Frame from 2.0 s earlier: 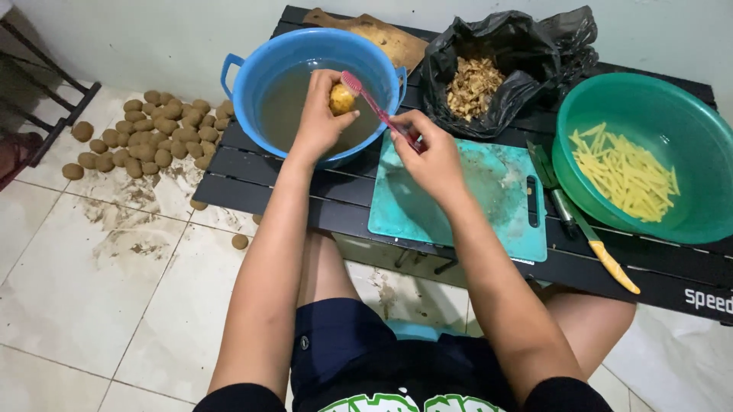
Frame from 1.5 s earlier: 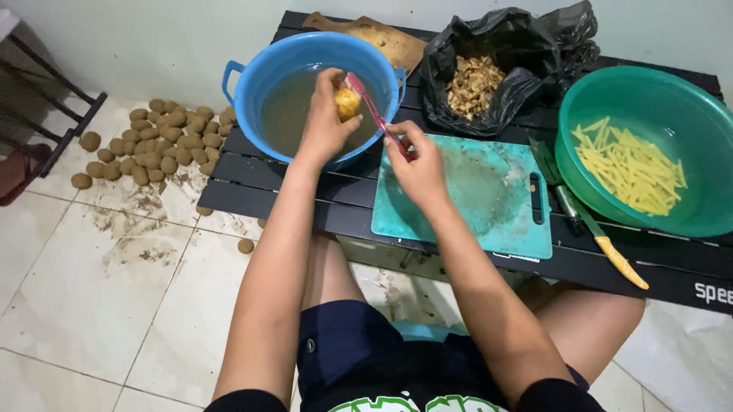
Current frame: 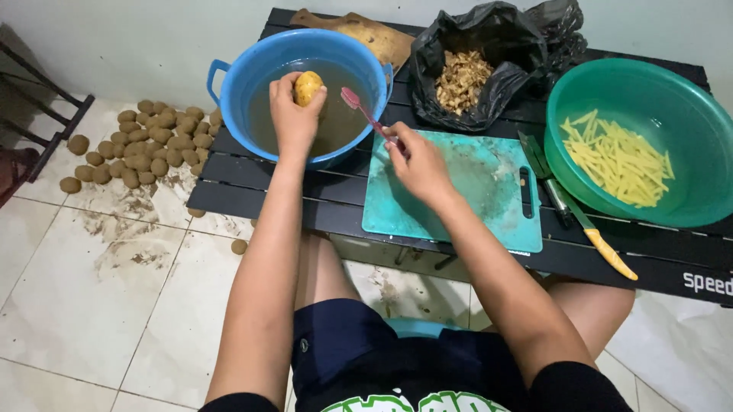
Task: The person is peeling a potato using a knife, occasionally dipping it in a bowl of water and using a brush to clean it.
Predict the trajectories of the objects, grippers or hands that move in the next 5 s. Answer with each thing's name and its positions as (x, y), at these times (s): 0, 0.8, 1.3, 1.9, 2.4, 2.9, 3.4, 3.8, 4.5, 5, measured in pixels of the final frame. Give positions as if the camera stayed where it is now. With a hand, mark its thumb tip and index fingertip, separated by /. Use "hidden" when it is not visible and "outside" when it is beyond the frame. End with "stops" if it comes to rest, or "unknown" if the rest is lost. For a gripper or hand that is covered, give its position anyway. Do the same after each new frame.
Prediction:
yellow potato: (307, 88) (311, 87) (357, 88) (461, 191) (444, 186) (444, 190) (451, 188) stops
dark pink toothbrush: (373, 120) (395, 128) (406, 134) stops
black-handled peeler knife: (546, 180) (546, 180) (546, 180) (541, 178) (542, 201) (522, 213) (507, 220) (494, 227) (519, 227) (516, 229)
left hand: (322, 89)/(306, 76) (322, 88)/(309, 77) (368, 98)/(358, 70) (462, 179)/(459, 166) (438, 163)/(461, 177) (436, 167)/(464, 187) (445, 171)/(451, 172) (447, 167)/(454, 168) (443, 169)/(452, 173) (442, 169)/(448, 170)
right hand: (388, 144)/(386, 138) (409, 153)/(410, 143) (490, 217)/(488, 207) (542, 203)/(555, 184) (540, 233)/(554, 210) (533, 242)/(525, 224) (513, 249)/(512, 229) (505, 249)/(513, 231) (533, 253)/(512, 238) (530, 258)/(497, 246)

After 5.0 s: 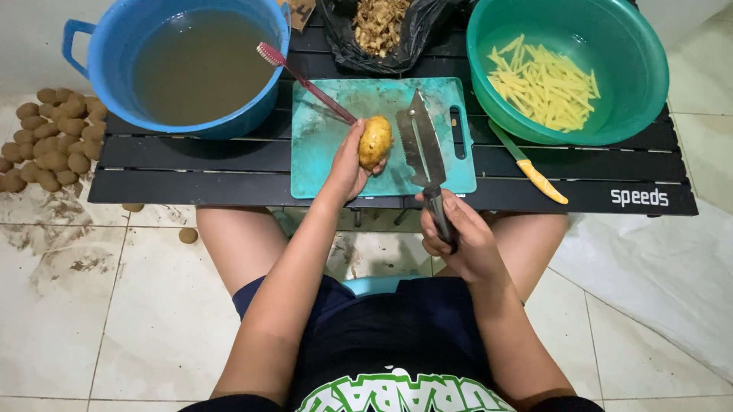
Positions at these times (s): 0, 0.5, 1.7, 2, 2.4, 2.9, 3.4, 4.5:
yellow potato: (374, 142) (375, 141) (375, 140) (378, 144) (378, 152) (382, 145) (368, 138) (362, 133)
black-handled peeler knife: (429, 174) (428, 172) (393, 168) (395, 166) (402, 162) (419, 154) (432, 137) (381, 176)
left hand: (361, 121)/(371, 121) (362, 121)/(372, 121) (360, 119)/(366, 118) (363, 125)/(371, 120) (369, 131)/(383, 125) (368, 127)/(383, 126) (350, 122)/(364, 123) (341, 119)/(364, 126)
right hand: (447, 202)/(416, 194) (431, 205)/(441, 186) (402, 188)/(408, 178) (404, 184)/(410, 176) (408, 178)/(409, 173) (431, 173)/(429, 167) (451, 165)/(449, 145) (390, 194)/(396, 184)

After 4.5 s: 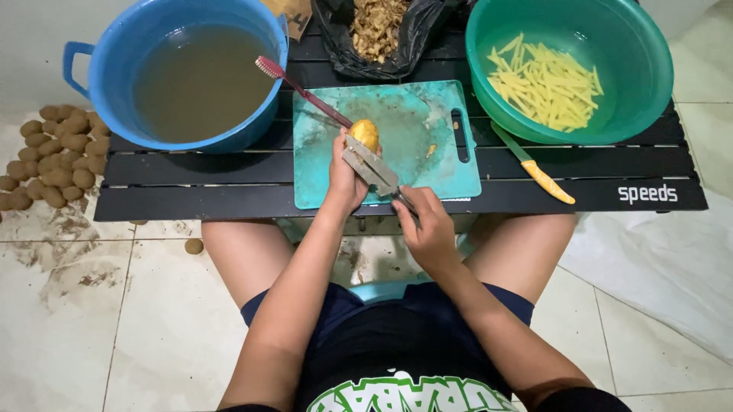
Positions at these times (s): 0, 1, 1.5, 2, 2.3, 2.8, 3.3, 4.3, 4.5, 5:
yellow potato: (364, 140) (378, 153) (374, 158) (376, 157) (377, 157) (376, 165) (379, 161) (372, 147) stops
black-handled peeler knife: (386, 184) (409, 170) (411, 181) (401, 184) (402, 183) (403, 169) (410, 157) (437, 131) (439, 135) (450, 124)
left hand: (343, 127)/(366, 133) (360, 134)/(373, 129) (361, 130)/(381, 139) (362, 136)/(380, 144) (362, 138)/(378, 150) (365, 144)/(379, 156) (368, 139)/(379, 153) (354, 128)/(373, 134) stops
right hand: (395, 202)/(401, 191) (419, 190)/(423, 174) (422, 199)/(426, 188) (410, 204)/(415, 195) (409, 202)/(414, 195) (411, 182)/(418, 174) (417, 175)/(420, 164) (454, 159)/(447, 144) (468, 155)/(452, 149) (466, 150)/(459, 134)

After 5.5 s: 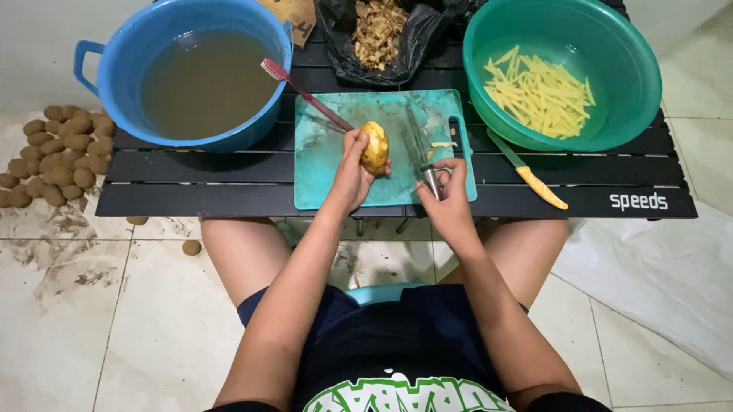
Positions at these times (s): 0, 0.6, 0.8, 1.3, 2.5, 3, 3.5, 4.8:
black-handled peeler knife: (424, 160) (435, 158) (433, 170) (459, 153) (419, 175) (392, 186) (392, 182) (424, 143)
left hand: (366, 135)/(368, 134) (363, 136)/(370, 136) (363, 135)/(368, 136) (362, 133)/(367, 136) (360, 132)/(367, 122) (349, 132)/(370, 127) (354, 133)/(384, 131) (358, 128)/(382, 132)
right hand: (422, 186)/(436, 169) (439, 183)/(447, 167) (444, 195)/(444, 179) (469, 174)/(474, 160) (430, 196)/(428, 187) (400, 207)/(406, 191) (401, 202)/(403, 192) (434, 156)/(437, 152)

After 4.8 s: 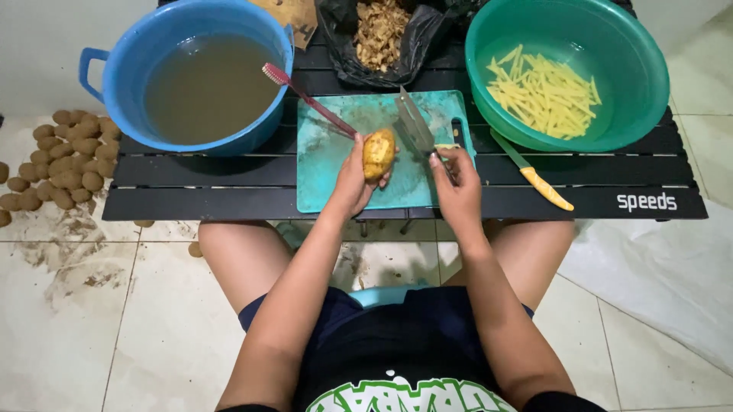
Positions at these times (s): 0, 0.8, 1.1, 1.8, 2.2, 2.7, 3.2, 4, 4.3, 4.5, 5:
black-handled peeler knife: (426, 145) (403, 174) (409, 166) (413, 173) (403, 178) (406, 171) (419, 142) (404, 183) (402, 178) (406, 172) (407, 153)
left hand: (359, 132)/(384, 135) (362, 140)/(376, 142) (368, 141)/(379, 145) (358, 137)/(380, 139) (358, 135)/(376, 140) (364, 138)/(379, 137) (375, 144)/(390, 139) (359, 133)/(383, 145) (358, 136)/(377, 140) (363, 137)/(375, 131) (372, 139)/(387, 136)
right hand: (436, 159)/(439, 155) (412, 195)/(418, 188) (416, 181)/(419, 176) (423, 192)/(428, 179) (414, 194)/(419, 188) (415, 188)/(420, 185) (429, 156)/(435, 153) (411, 200)/(418, 191) (409, 193)/(414, 188) (411, 190)/(416, 185) (412, 167)/(416, 164)

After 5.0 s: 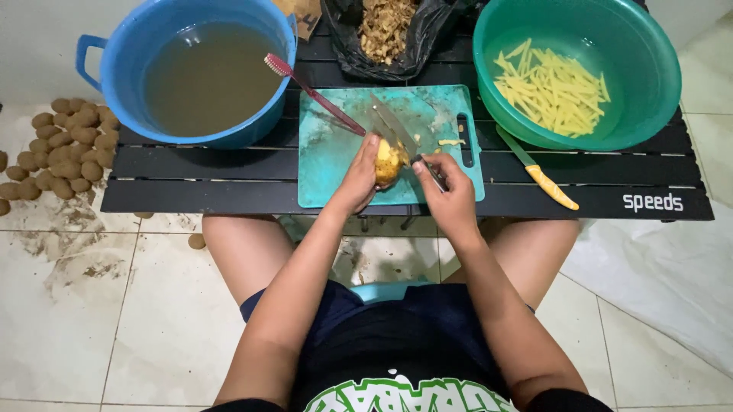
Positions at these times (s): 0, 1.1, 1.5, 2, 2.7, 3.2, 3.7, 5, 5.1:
black-handled peeler knife: (411, 150) (419, 170) (430, 163) (418, 176) (424, 165) (431, 152) (418, 174) stops
left hand: (375, 134)/(390, 131) (377, 139)/(386, 136) (374, 135)/(385, 142) (369, 131)/(381, 134) (379, 141)/(374, 132) (370, 136)/(387, 140) (366, 130)/(386, 135) (367, 135)/(385, 143) (367, 136)/(386, 142)
right hand: (416, 164)/(420, 161) (425, 187)/(432, 180) (437, 175)/(442, 170) (431, 191)/(433, 189) (433, 179)/(436, 178) (441, 167)/(446, 164) (428, 191)/(431, 189) stops

